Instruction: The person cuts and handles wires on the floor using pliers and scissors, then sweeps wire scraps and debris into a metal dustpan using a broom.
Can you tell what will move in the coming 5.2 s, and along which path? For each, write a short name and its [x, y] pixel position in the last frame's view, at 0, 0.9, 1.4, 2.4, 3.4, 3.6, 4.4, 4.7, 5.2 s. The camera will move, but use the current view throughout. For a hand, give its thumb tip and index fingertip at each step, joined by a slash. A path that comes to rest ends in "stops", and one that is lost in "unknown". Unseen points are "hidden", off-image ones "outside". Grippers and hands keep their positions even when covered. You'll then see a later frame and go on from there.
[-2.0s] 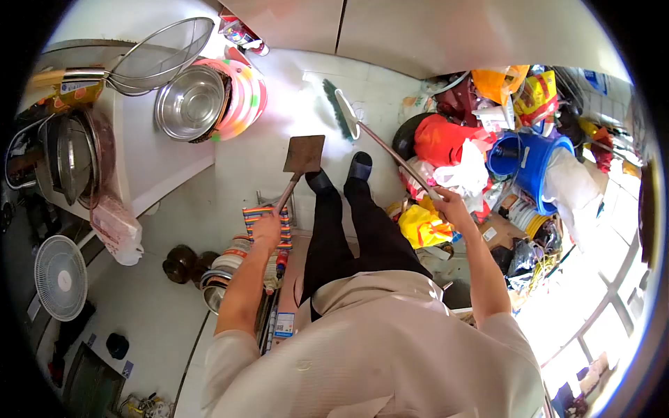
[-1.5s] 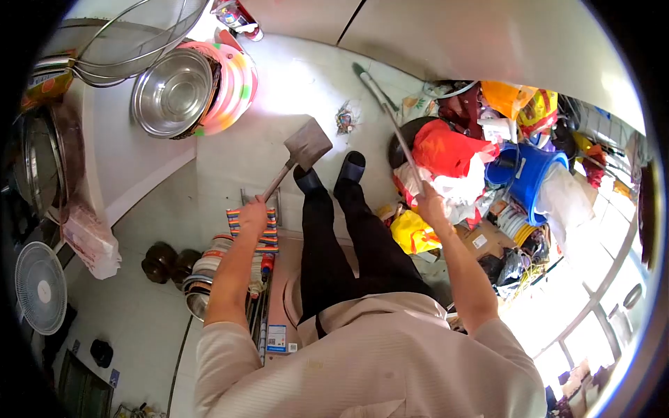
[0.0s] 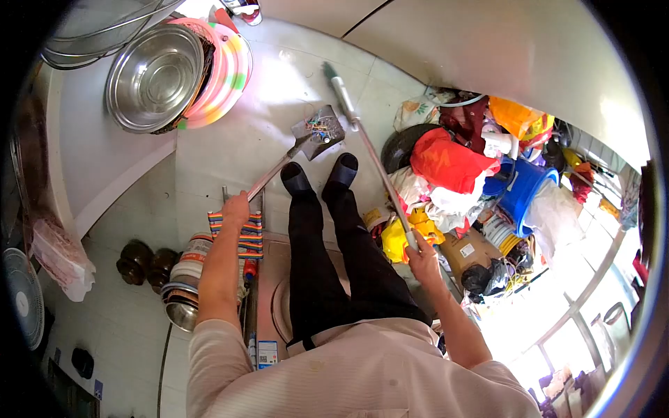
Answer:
long-handled broom with green bristles: [368, 146] [322, 123] [373, 159] [331, 164] [329, 131] [318, 158] [343, 143] [378, 139] [400, 187]
metal shovel-style dustpan: [295, 149] [272, 161] [270, 159] [274, 161] [269, 168] [270, 167] [270, 163] [277, 162] [297, 172]
pile of colorful wire scraps: [321, 129] [291, 137] [291, 137] [293, 141] [280, 146] [278, 144] [301, 132] [306, 121] [321, 115]
left hand: [242, 204]/[242, 195] [227, 226]/[226, 220] [216, 216]/[217, 213] [223, 213]/[224, 212] [219, 229]/[219, 226] [221, 230]/[221, 227] [222, 233]/[222, 227] [229, 253]/[228, 245] [254, 298]/[250, 288]
right hand: [406, 247]/[411, 230] [388, 202]/[384, 179] [392, 247]/[398, 232] [372, 262]/[374, 249] [387, 223]/[387, 204] [381, 250]/[383, 232] [412, 270]/[414, 248] [437, 261]/[437, 241] [421, 233]/[424, 223]

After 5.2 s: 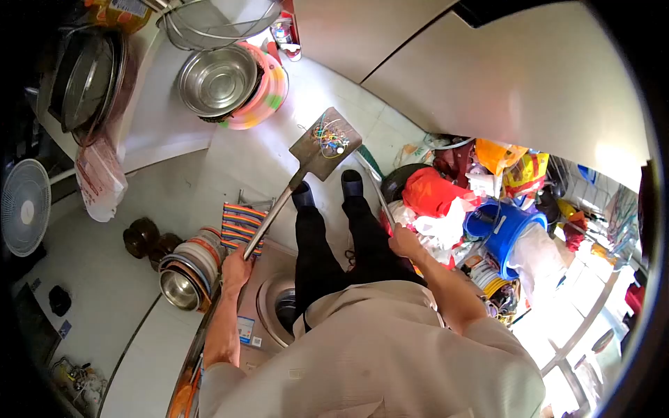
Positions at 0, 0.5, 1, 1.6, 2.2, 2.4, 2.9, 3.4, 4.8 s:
long-handled broom with green bristles: [378, 193] [399, 205] [402, 213] [402, 213] [402, 213] [402, 213] [402, 213] [402, 213] [366, 168]
metal shovel-style dustpan: [304, 170] [339, 181] [357, 187] [351, 186] [355, 188] [356, 188] [364, 185] [366, 184] [311, 172]
pile of colorful wire scraps: [330, 138] [366, 143] [388, 142] [384, 138] [387, 139] [387, 139] [397, 137] [395, 141] [323, 110]
left hand: [248, 260]/[247, 251] [256, 284]/[255, 279] [266, 298]/[269, 296] [262, 297]/[261, 293] [266, 302]/[267, 300] [269, 301]/[269, 299] [274, 298]/[276, 296] [278, 299]/[280, 293] [293, 309]/[289, 304]
right hand: [394, 236]/[398, 230] [408, 198]/[413, 198] [433, 147]/[431, 149] [438, 142]/[434, 140] [436, 140]/[434, 139] [437, 141]/[435, 138] [446, 135]/[442, 133] [454, 155]/[450, 157] [391, 192]/[392, 191]

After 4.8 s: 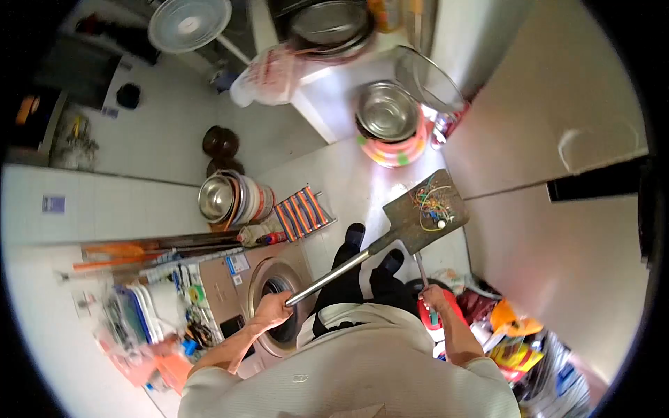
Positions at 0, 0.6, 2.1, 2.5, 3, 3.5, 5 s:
long-handled broom with green bristles: [420, 266] [365, 222] [220, 110] [202, 102] [195, 90] [191, 78] [168, 54]
metal shovel-style dustpan: [389, 238] [314, 222] [208, 136] [203, 123] [186, 108] [185, 92] [175, 65]
pile of colorful wire scraps: [433, 206] [322, 175] [200, 112] [198, 103] [185, 90] [184, 77] hidden
left hand: [289, 308]/[289, 302] [289, 326]/[287, 319] [227, 192]/[225, 198] [206, 177]/[206, 179] [182, 149]/[183, 152] [184, 128]/[183, 130] [177, 72]/[175, 76]
right hand: [419, 296]/[420, 296] [392, 248]/[392, 250] [239, 133]/[241, 133] [218, 121]/[220, 121] [211, 103]/[212, 105] [209, 87]/[210, 89] [178, 72]/[179, 72]

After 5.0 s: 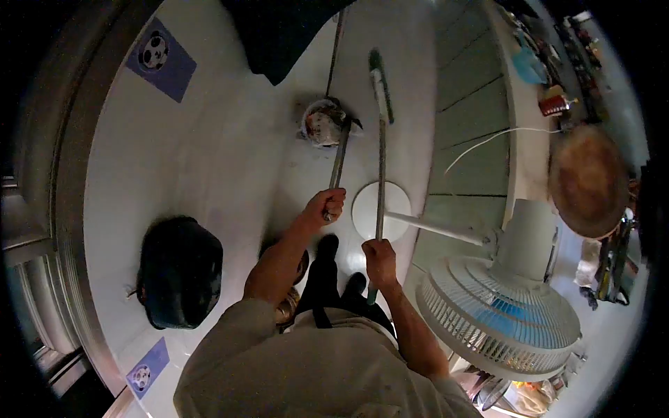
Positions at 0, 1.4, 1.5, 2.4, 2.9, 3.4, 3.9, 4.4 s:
long-handled broom with green bristles: [382, 162] [346, 333] [342, 352] outside outside outside outside outside
metal shovel-style dustpan: [343, 146] [315, 333] [309, 354] outside outside outside outside outside
left hand: [341, 190]/[330, 196] [331, 390]/[325, 386] [330, 404]/[326, 400] outside outside outside outside outside
right hand: [367, 247]/[368, 246] [376, 345]/[379, 345] [379, 356]/[384, 354] [370, 393]/[369, 388] [343, 411]/[342, 406] outside outside outside

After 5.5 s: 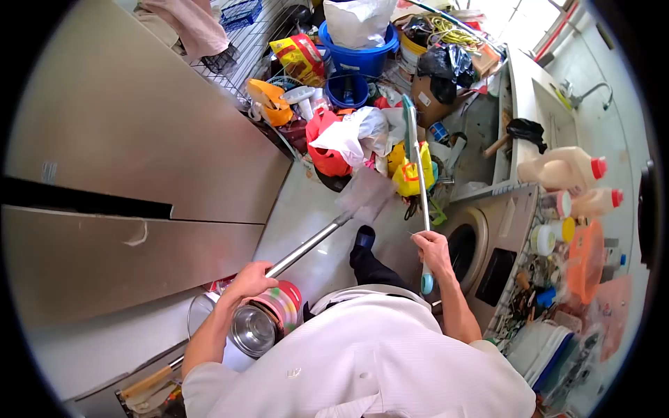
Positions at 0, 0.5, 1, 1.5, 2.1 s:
long-handled broom with green bristles: [420, 178] [397, 130] [362, 91] [354, 73] [306, 42]
metal shovel-style dustpan: [344, 218] [325, 95] [341, 70] [340, 68] [308, 50]
left hand: [274, 284]/[269, 278] [271, 169]/[266, 169] [312, 105]/[307, 106] [310, 84]/[310, 83] [278, 97]/[281, 97]
right hand: [416, 237]/[413, 240] [398, 192]/[396, 197] [354, 168]/[353, 174] [348, 135]/[346, 142] [293, 73]/[293, 79]

